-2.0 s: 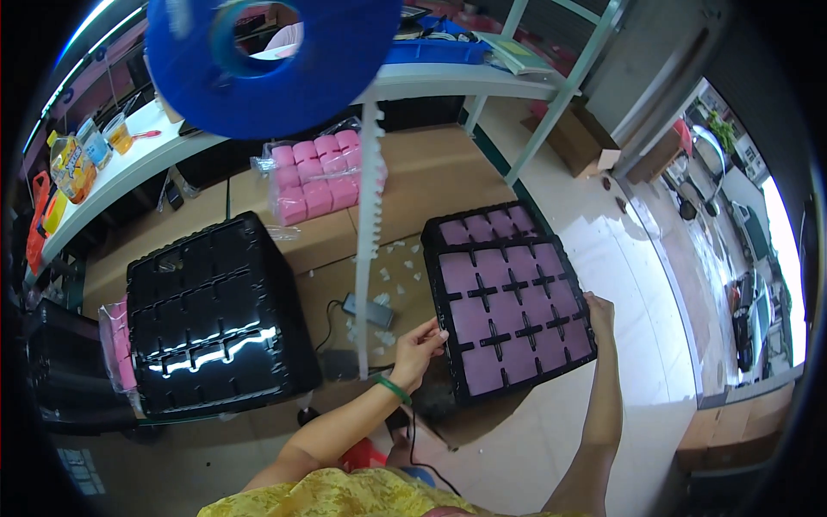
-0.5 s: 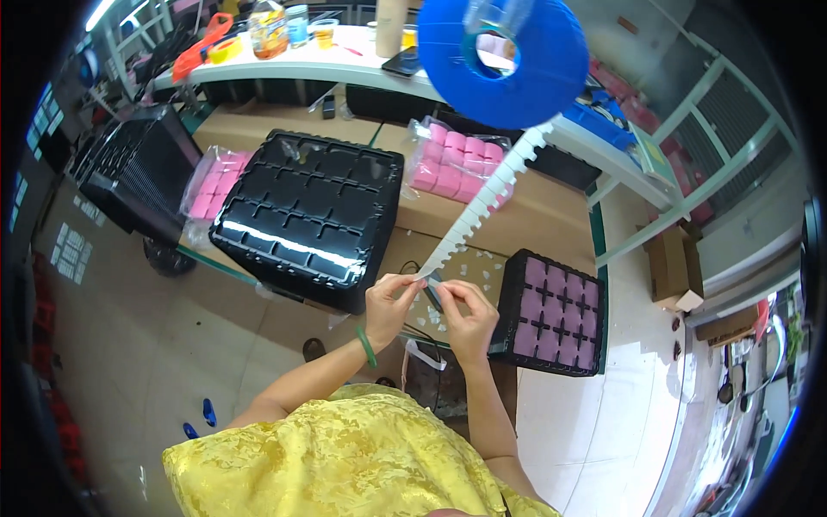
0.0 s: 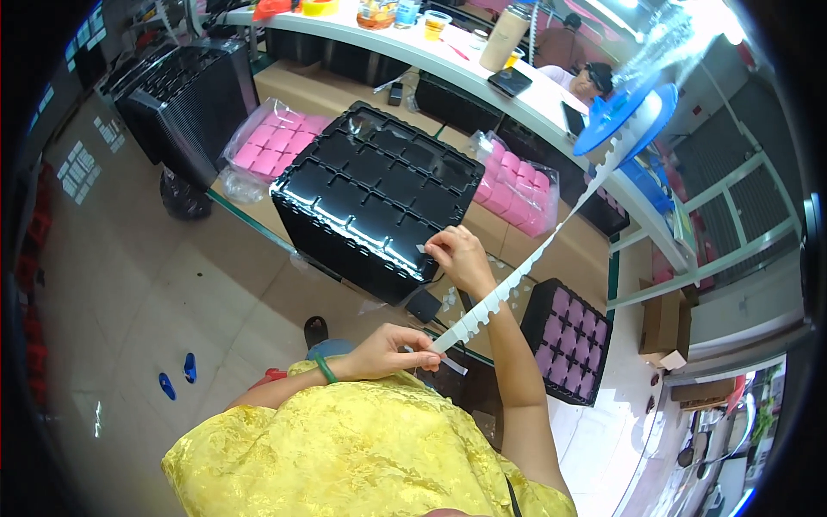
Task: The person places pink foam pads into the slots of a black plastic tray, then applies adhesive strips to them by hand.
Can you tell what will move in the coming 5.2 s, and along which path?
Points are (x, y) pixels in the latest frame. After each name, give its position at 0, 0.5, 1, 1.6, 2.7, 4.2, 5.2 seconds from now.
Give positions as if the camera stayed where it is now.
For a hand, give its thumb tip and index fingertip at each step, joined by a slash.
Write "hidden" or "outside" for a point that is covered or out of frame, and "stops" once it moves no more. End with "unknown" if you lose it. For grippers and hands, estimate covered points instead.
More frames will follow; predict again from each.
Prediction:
white notched adhesive strip: (532, 261) (544, 274) (532, 277) (530, 278) (539, 262) (522, 260) (522, 246)
blue tape spool: (625, 121) (609, 112) (603, 108) (600, 105) (610, 112) (603, 107) (602, 105)
left hand: (433, 358)/(440, 359) (426, 352)/(433, 352) (420, 349)/(427, 349) (419, 347)/(425, 348) (425, 336)/(429, 338) (415, 314)/(417, 315) (406, 289)/(406, 286)
right hand: (431, 249)/(433, 247) (415, 244)/(417, 246) (415, 243)/(422, 238) (416, 245)/(419, 244) (428, 244)/(433, 244) (448, 319)/(458, 322) (480, 310)/(481, 311)

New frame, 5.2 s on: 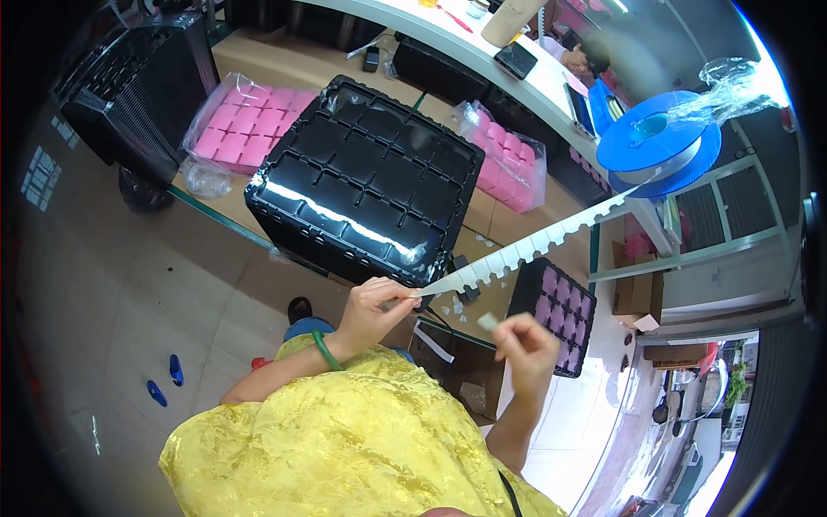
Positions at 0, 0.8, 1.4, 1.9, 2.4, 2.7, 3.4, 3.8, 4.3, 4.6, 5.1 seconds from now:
white notched adhesive strip: (530, 246) (542, 258) (537, 259) (533, 259) (521, 259) (522, 250) (543, 235) (578, 275) (577, 273) (571, 267) (535, 258)
small white adhesive tab: (487, 322) (461, 169) hidden hidden hidden hidden hidden hidden hidden hidden hidden
small white adhesive tab: hidden hidden hidden hidden hidden hidden (414, 185) (354, 107) (360, 112) (355, 111) (368, 168)
left hand: (415, 301)/(415, 297) (413, 309)/(411, 307) (416, 307)/(414, 306) (418, 317)/(414, 315) (414, 318)/(413, 316) (416, 314)/(415, 311) (424, 292)/(425, 290) (450, 325)/(450, 321) (440, 323)/(442, 318) (431, 323)/(435, 320) (424, 301)/(425, 299)
right hand: (497, 323)/(498, 324) (471, 163)/(474, 163) (471, 166)/(475, 168) (461, 165)/(466, 165) (502, 289)/(502, 295) (478, 316)/(480, 315) (433, 189)/(437, 187) (361, 99)/(363, 99) (364, 108)/(370, 107) (358, 106)/(363, 106) (376, 170)/(389, 167)

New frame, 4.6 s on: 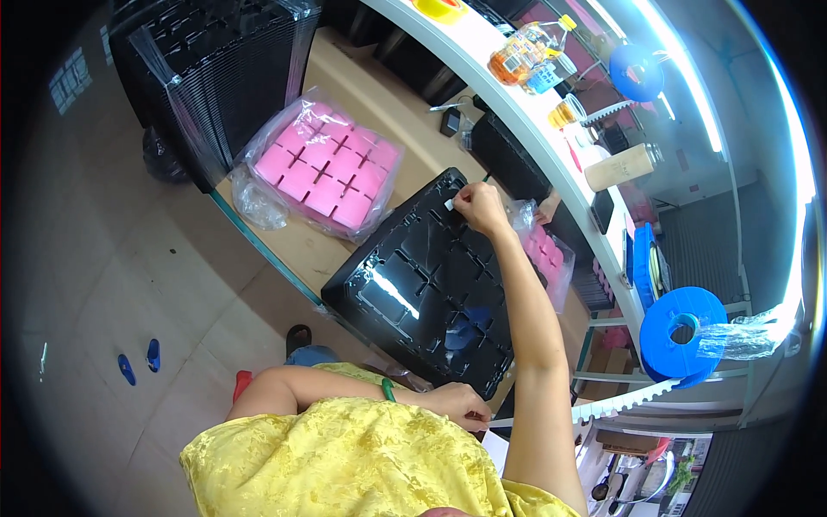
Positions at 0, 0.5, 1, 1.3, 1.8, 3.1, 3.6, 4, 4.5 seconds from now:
white notched adhesive strip: (594, 410) (570, 395) (583, 397) (571, 398) (573, 393) (550, 380) (538, 363) (571, 399) (571, 380)
blue tape spool: (684, 333) (682, 329) (685, 334) (684, 342) (684, 335) (689, 357) (685, 353) (678, 329) (684, 333)
small white adhesive tab: (450, 204) (515, 346) hidden hidden hidden hidden hidden hidden hidden
small white adhesive tab: hidden hidden hidden (529, 417) (499, 404) hidden hidden (484, 476) hidden
left hand: (482, 428)/(483, 424) (479, 410)/(478, 407) (481, 423)/(481, 420) (482, 424)/(481, 421) (484, 418)/(484, 412) (408, 442)/(422, 439) (389, 445)/(400, 446) (462, 449)/(489, 417) (349, 363)/(351, 350)
right hand: (455, 202)/(458, 201) (525, 356)/(528, 347) (530, 426)/(528, 423) (530, 425)/(527, 422) (510, 411)/(511, 407) (341, 249)/(342, 246) (337, 254)/(340, 245) (490, 468)/(489, 468) (473, 474)/(474, 474)

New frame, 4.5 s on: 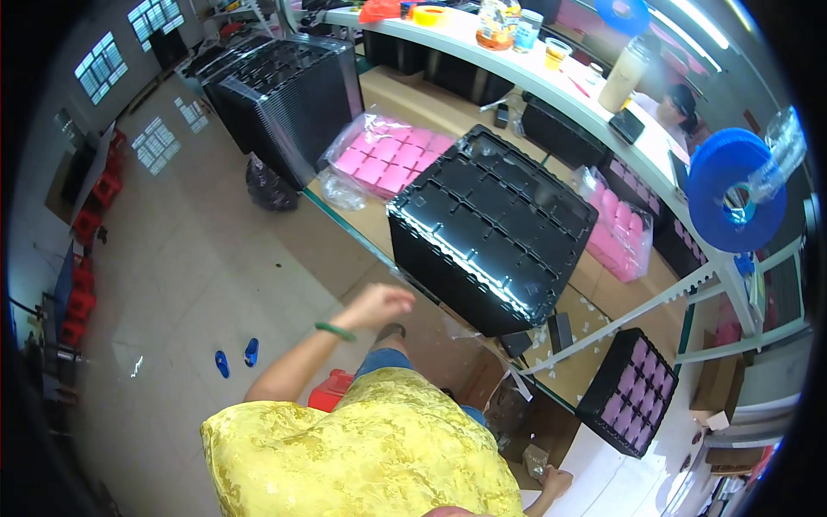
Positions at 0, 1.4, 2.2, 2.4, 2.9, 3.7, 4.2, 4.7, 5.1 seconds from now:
pink slotted foam sheet: (393, 156) (393, 156) (390, 151) (392, 154) (393, 153) (433, 82) (546, 128) (516, 200) (504, 207)
left hand: (407, 306)/(411, 298) (386, 196)/(390, 191) (385, 193)/(387, 190) (385, 194)/(386, 193) (387, 185)/(388, 184) (461, 80)/(463, 71) (493, 152)/(511, 144) (447, 205)/(458, 203) (431, 221)/(441, 217)
right hand: (555, 473)/(557, 475) (513, 314)/(515, 310) (480, 316)/(483, 309) (475, 318)/(479, 314) (471, 310)/(474, 305) (515, 106)/(517, 98) (582, 244)/(585, 242) (535, 306)/(538, 303) (534, 311)/(537, 310)

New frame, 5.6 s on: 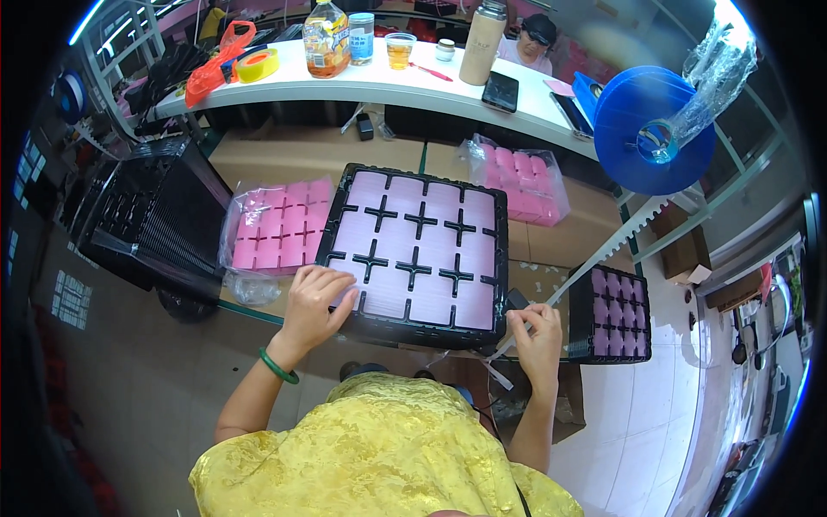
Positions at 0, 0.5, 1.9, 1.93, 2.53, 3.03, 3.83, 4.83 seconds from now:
black plastic tray: (415, 251) (415, 251) (419, 249) (418, 249) (512, 330) (612, 371) (607, 318) (622, 315)
pink slotted foam sheet: (415, 251) (414, 252) (417, 249) (416, 249) (514, 333) (614, 370) (609, 317) (623, 316)
white notched adhesive strip: (594, 258) (594, 258) (594, 258) (594, 258) (594, 258) (594, 258) (594, 258) (614, 267)
left hand: (355, 292)/(352, 280) (370, 198)/(371, 198) (323, 242)/(326, 230) (325, 241)/(329, 230) (392, 314)/(405, 281) (564, 356)/(565, 345) (577, 328)/(570, 312) (550, 326)/(551, 320)
right hand: (511, 315)/(515, 314) (482, 220)/(469, 209) (507, 276)/(514, 270) (509, 276)/(515, 271) (602, 408)/(606, 399) (656, 400)/(649, 405) (639, 330)/(642, 333) (583, 328)/(589, 324)

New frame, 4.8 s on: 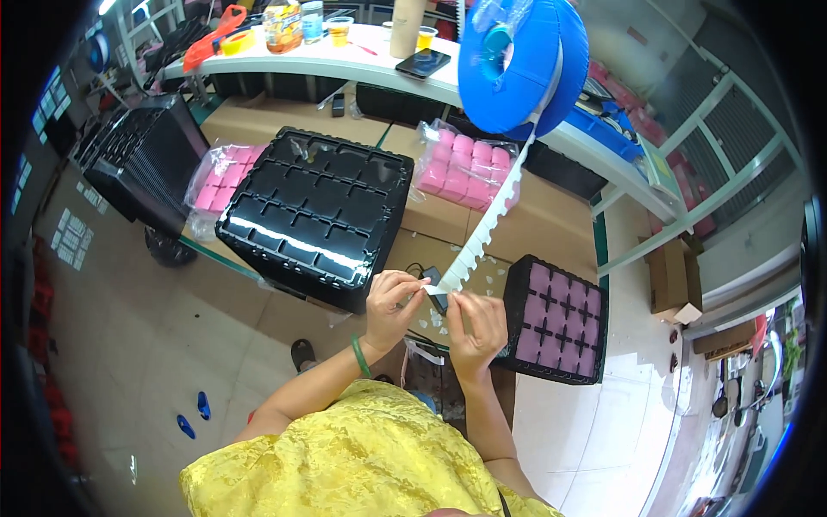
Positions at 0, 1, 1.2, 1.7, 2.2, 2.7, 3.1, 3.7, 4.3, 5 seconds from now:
white notched adhesive strip: (487, 222) (453, 246) (437, 245) (436, 252) (430, 262) (431, 245) (431, 231) (427, 239) (431, 233) (428, 228)
blue tape spool: (519, 62) (438, 43) (431, 45) (428, 46) (429, 45) (457, 49) (467, 48) (425, 36) (428, 32) (436, 35)
small white adhesive tab: (435, 291) (356, 255) (356, 256) (358, 256) (354, 260) hidden hidden hidden hidden hidden
small white adhesive tab: hidden hidden hidden hidden hidden hidden (391, 313) (399, 176) (409, 182) (413, 194)
left hand: (425, 291)/(425, 283) (359, 351)/(361, 348) (355, 347)/(356, 346) (353, 350)/(356, 348) (358, 356)/(361, 355) (358, 334)/(354, 331) (356, 315)/(349, 314) (341, 329)/(339, 327) (338, 317)/(339, 315) (341, 312)/(341, 313)
right hand: (454, 296)/(458, 291) (361, 252)/(366, 249) (362, 251)/(366, 248) (362, 251)/(367, 249) (359, 261)/(363, 259) (427, 330)/(434, 327) (400, 323)/(400, 323) (407, 171)/(411, 171) (413, 177)/(419, 176) (418, 192)/(421, 196)

